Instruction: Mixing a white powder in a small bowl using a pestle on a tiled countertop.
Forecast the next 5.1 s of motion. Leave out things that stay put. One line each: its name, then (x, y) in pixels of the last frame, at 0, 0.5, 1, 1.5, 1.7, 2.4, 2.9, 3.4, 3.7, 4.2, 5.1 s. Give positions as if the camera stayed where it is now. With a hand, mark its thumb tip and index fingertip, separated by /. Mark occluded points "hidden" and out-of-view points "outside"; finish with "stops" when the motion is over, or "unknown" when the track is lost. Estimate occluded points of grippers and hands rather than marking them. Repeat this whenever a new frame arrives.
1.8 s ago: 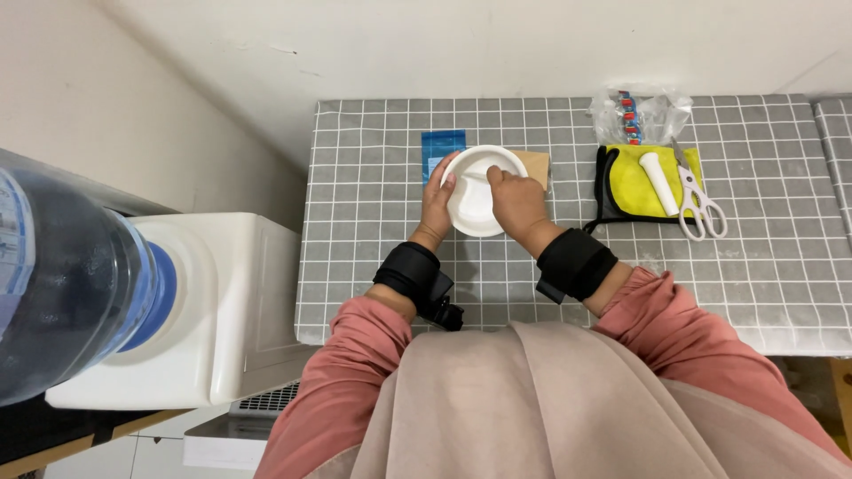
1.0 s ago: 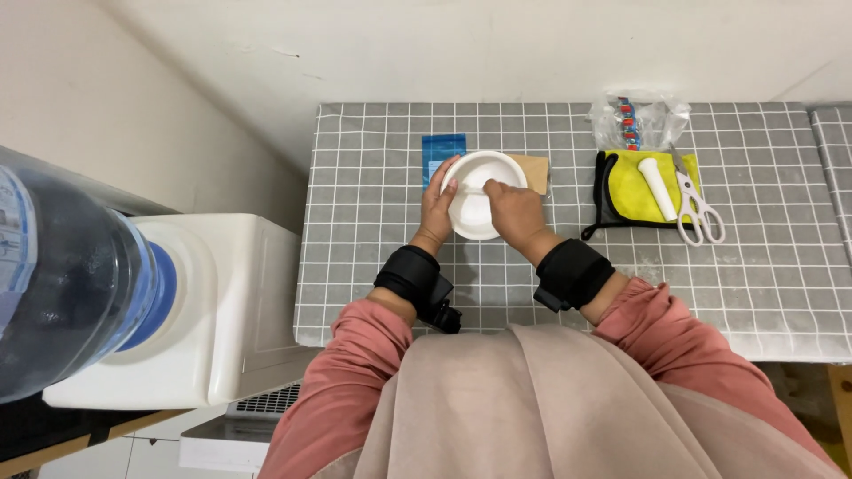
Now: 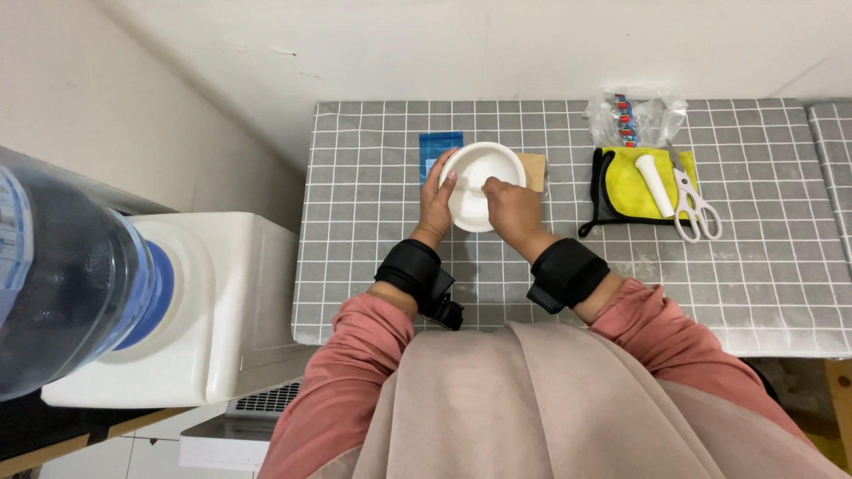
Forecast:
small white plastic scraper: (471, 189) (488, 174) (494, 162) (488, 166) (472, 179) (466, 184) (465, 192) (465, 184) (463, 173) (456, 181) (460, 186)
right hand: (494, 186)/(492, 189) (496, 180)/(497, 184) (506, 168)/(506, 167) (506, 167)/(504, 165) (486, 181)/(486, 185) (483, 182)/(483, 183) (479, 191)/(475, 191) (484, 193)/(481, 189) (485, 182)/(480, 173) (477, 183)/(465, 167) (478, 192)/(466, 178)

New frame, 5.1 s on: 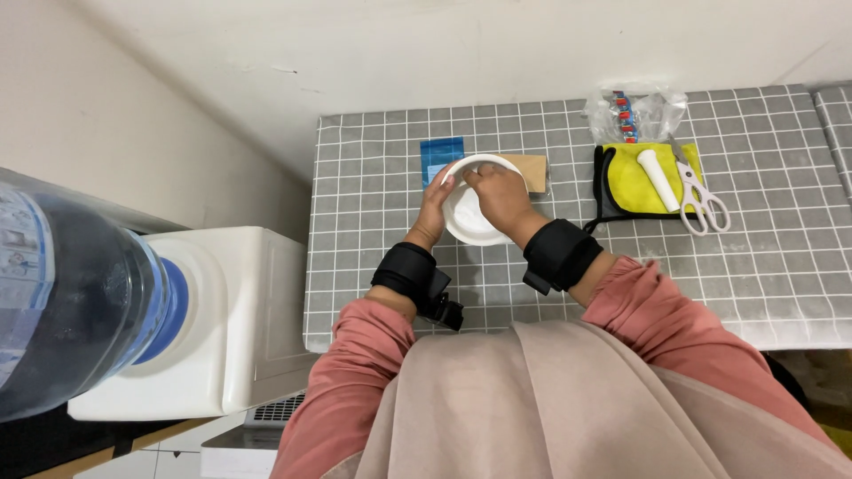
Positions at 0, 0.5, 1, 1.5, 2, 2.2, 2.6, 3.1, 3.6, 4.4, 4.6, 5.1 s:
white mortar bowl: (483, 200) (484, 198) (485, 197) (487, 199) (487, 200) (479, 194) (474, 185) stops
small white plastic scraper: (461, 184) (459, 185) (458, 184) (460, 186) (460, 187) (464, 187) (467, 188) (450, 205) (452, 206) stops
left hand: (451, 176)/(462, 161) (451, 177)/(460, 162) (452, 174)/(462, 159) (455, 175)/(466, 160) (453, 176)/(463, 164) (449, 173)/(454, 160) (441, 174)/(441, 157) (445, 180)/(445, 158) stops
right hand: (479, 189)/(466, 176) (474, 187)/(462, 174) (474, 186)/(460, 175) (477, 188)/(464, 175) (474, 188)/(464, 182) (479, 194)/(466, 177) (477, 204)/(470, 178) (459, 219)/(448, 198) (466, 219)/(453, 202) (473, 222)/(461, 204) (465, 215)/(454, 196) (475, 219)/(463, 201)

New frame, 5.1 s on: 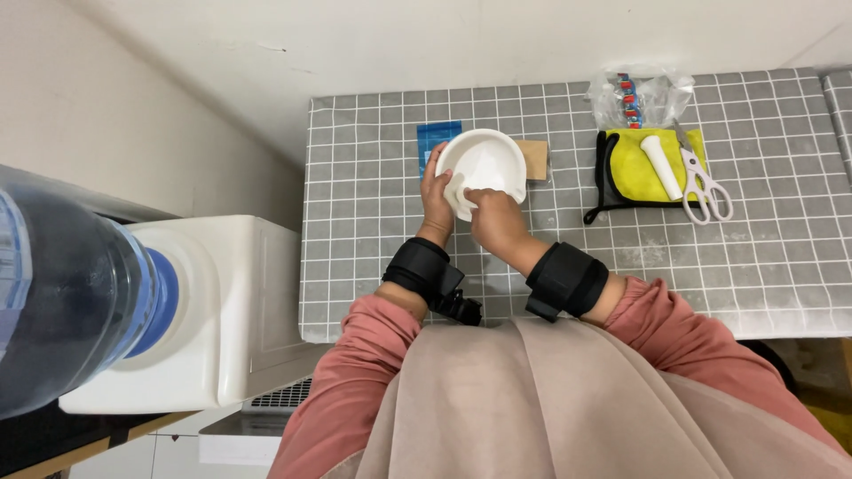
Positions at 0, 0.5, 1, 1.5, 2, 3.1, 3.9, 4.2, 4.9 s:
small white plastic scraper: (458, 196) (465, 197) (466, 205) (457, 200) (459, 195) (496, 181) (498, 162) (496, 178) (492, 182)
left hand: (448, 171)/(448, 143) (440, 169)/(441, 141) (443, 176)/(445, 149) (449, 179)/(451, 152) (448, 175)/(451, 149) (461, 169)/(463, 143) (463, 180)/(458, 148) (464, 179)/(459, 148) (466, 183)/(465, 148)
right hand: (476, 211)/(463, 193) (481, 212)/(469, 192) (479, 217)/(466, 202) (469, 215)/(453, 197) (468, 208)/(459, 189) (515, 185)/(514, 179) (518, 173)/(518, 165) (516, 187)/(516, 182) (511, 191)/(511, 184)

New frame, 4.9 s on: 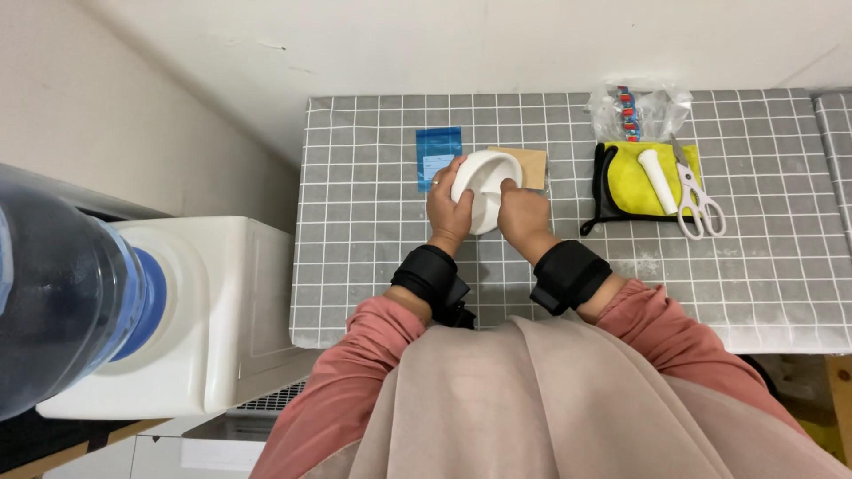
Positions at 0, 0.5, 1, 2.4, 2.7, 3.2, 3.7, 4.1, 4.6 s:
small white plastic scraper: (490, 192) (490, 186) (495, 168) (494, 159) (483, 175) (474, 179) (468, 189) stops
left hand: (465, 192)/(465, 158) (459, 187)/(460, 152) (454, 177)/(456, 147) (456, 173)/(456, 140) (454, 173)/(454, 142) (456, 175)/(460, 144) (456, 177)/(465, 147) (458, 179)/(469, 150) (459, 175)/(472, 147)
right hand: (509, 201)/(509, 194) (509, 198)/(510, 189) (511, 175)/(514, 171) (511, 168)/(509, 170) (504, 181)/(501, 180) (494, 185)/(492, 184) (491, 195)/(488, 195) stops

